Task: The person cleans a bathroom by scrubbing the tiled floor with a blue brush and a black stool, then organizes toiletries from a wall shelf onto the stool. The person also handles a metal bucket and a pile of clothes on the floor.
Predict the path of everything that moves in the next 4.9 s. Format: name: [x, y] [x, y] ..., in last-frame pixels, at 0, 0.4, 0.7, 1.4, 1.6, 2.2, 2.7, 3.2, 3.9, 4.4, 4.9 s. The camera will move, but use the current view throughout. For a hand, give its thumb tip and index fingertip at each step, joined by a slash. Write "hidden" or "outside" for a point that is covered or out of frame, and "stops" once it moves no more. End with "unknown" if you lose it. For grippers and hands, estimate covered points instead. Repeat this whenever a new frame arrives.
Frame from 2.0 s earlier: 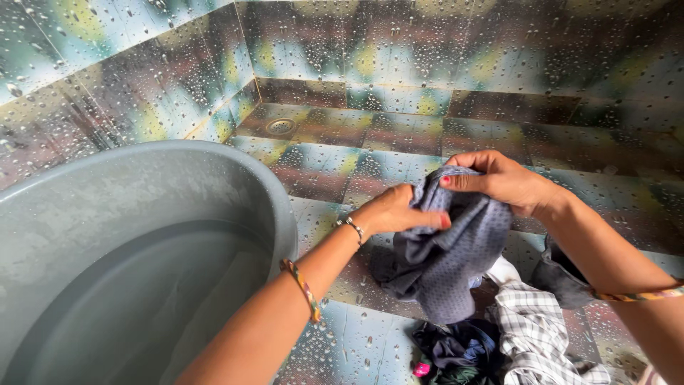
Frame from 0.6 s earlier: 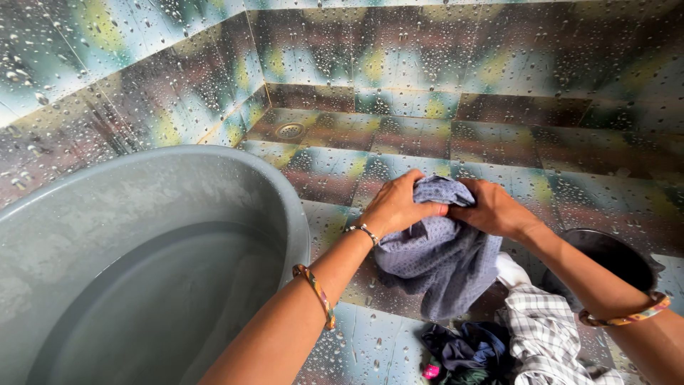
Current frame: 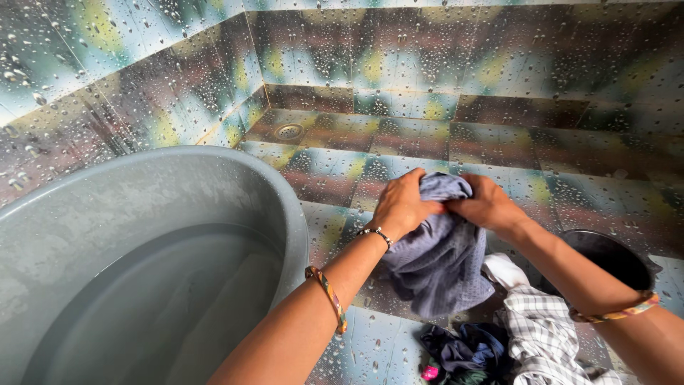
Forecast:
left hand: [434, 201]/[421, 172] [444, 193]/[425, 171] [437, 186]/[419, 167] [440, 193]/[421, 172] [428, 190]/[414, 176] [424, 189]/[412, 169] [425, 183]/[410, 167] [428, 182]/[411, 169] [429, 189]/[413, 172] stops
right hand: [446, 204]/[448, 188] [449, 197]/[452, 179] [447, 202]/[453, 183] [450, 200]/[455, 178] [447, 198]/[455, 178] [444, 200]/[449, 179] [445, 195]/[452, 177] [446, 193]/[455, 180] [449, 193]/[458, 176] [451, 194]/[460, 170] [448, 196]/[457, 175]

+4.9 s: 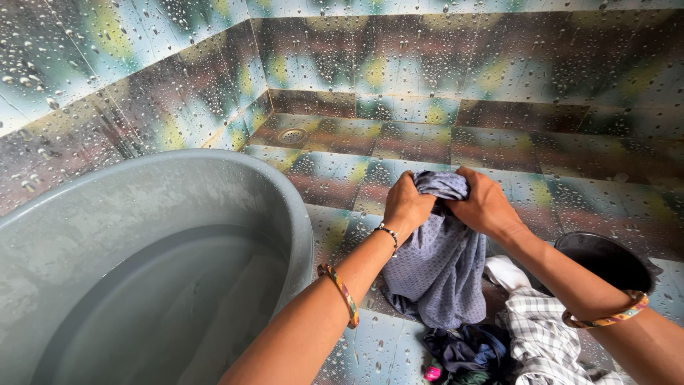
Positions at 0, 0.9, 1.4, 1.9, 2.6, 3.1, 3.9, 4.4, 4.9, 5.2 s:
blue dotted shirt: [436, 252] [443, 243] [437, 249] [430, 246] [424, 252] [429, 246] [452, 198] [426, 202] [409, 233] [406, 278]
left hand: [431, 191]/[415, 179] [447, 182]/[445, 175] [445, 174]/[433, 178] [434, 178]/[428, 183] [392, 179]/[395, 194] [424, 139]/[421, 140] [408, 84]/[384, 64] [414, 118]/[399, 97] [409, 195]/[407, 189] [393, 277]/[387, 280]
right hand: [448, 197]/[456, 177] [470, 177]/[466, 161] [460, 193]/[471, 157] [465, 184]/[464, 174] [515, 176]/[527, 138] [430, 195]/[444, 182] [483, 163]/[488, 145] [457, 118]/[436, 96] [437, 217]/[431, 208] [429, 308]/[413, 297]

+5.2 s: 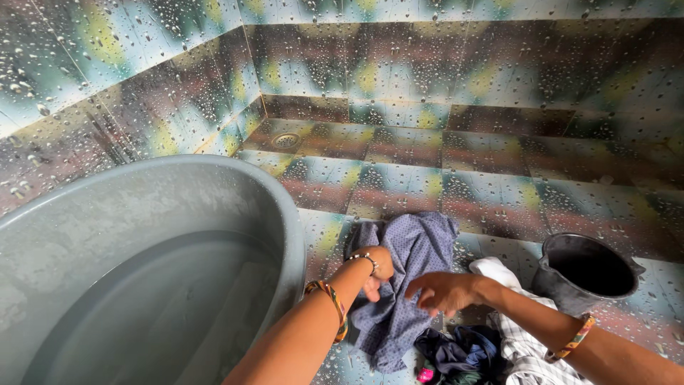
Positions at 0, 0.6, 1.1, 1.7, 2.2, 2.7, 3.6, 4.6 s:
dark navy garment: [460, 349] [466, 347] [395, 262] [388, 259] [393, 264] stops
black plastic mug: [585, 273] [585, 273] [585, 273] [564, 257] [381, 158] [64, 188] [202, 323] [267, 147]
left hand: [388, 279]/[382, 282] [402, 320]/[397, 308] [402, 307]/[397, 297] [418, 292]/[410, 285] [385, 168]/[371, 180] [192, 190]/[195, 166] [239, 322]/[231, 291] [263, 140]/[254, 115]
right hand: [423, 309]/[408, 299] [457, 339]/[452, 333] [457, 250]/[456, 226] [548, 250]/[550, 254] [410, 205]/[409, 200] [230, 226]/[216, 208] [243, 276]/[241, 265] [355, 204]/[357, 210]

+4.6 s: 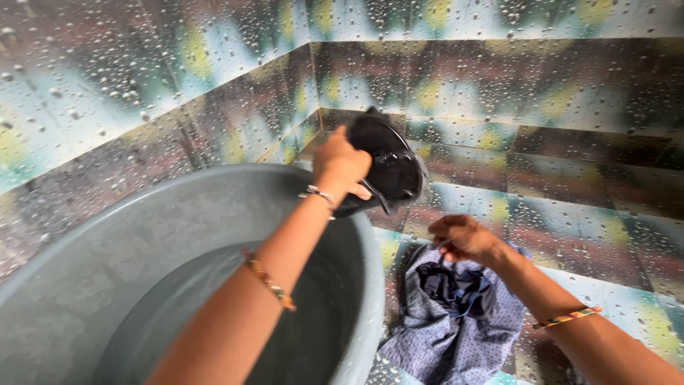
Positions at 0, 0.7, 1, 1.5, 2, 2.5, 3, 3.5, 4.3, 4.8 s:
dark navy garment: [454, 287] [454, 287] [454, 287] [454, 287] [454, 287] [454, 287] [454, 287] [454, 287] [454, 287] [465, 303]
black plastic mug: [379, 164] [448, 196] [486, 216] [615, 263] outside outside stops
yellow soap bar: hidden hidden hidden hidden hidden outside outside outside outside [565, 320]
left hand: [356, 154]/[345, 127] [437, 202]/[422, 167] [459, 212]/[432, 202] [579, 261]/[565, 273] outside/[672, 369] outside outside outside outside [484, 350]/[474, 322]
right hand: [431, 228]/[431, 234] [472, 258]/[463, 249] [499, 250]/[514, 193] [603, 289]/[623, 277] [681, 357]/outside outside outside outside outside [524, 323]/[524, 305]

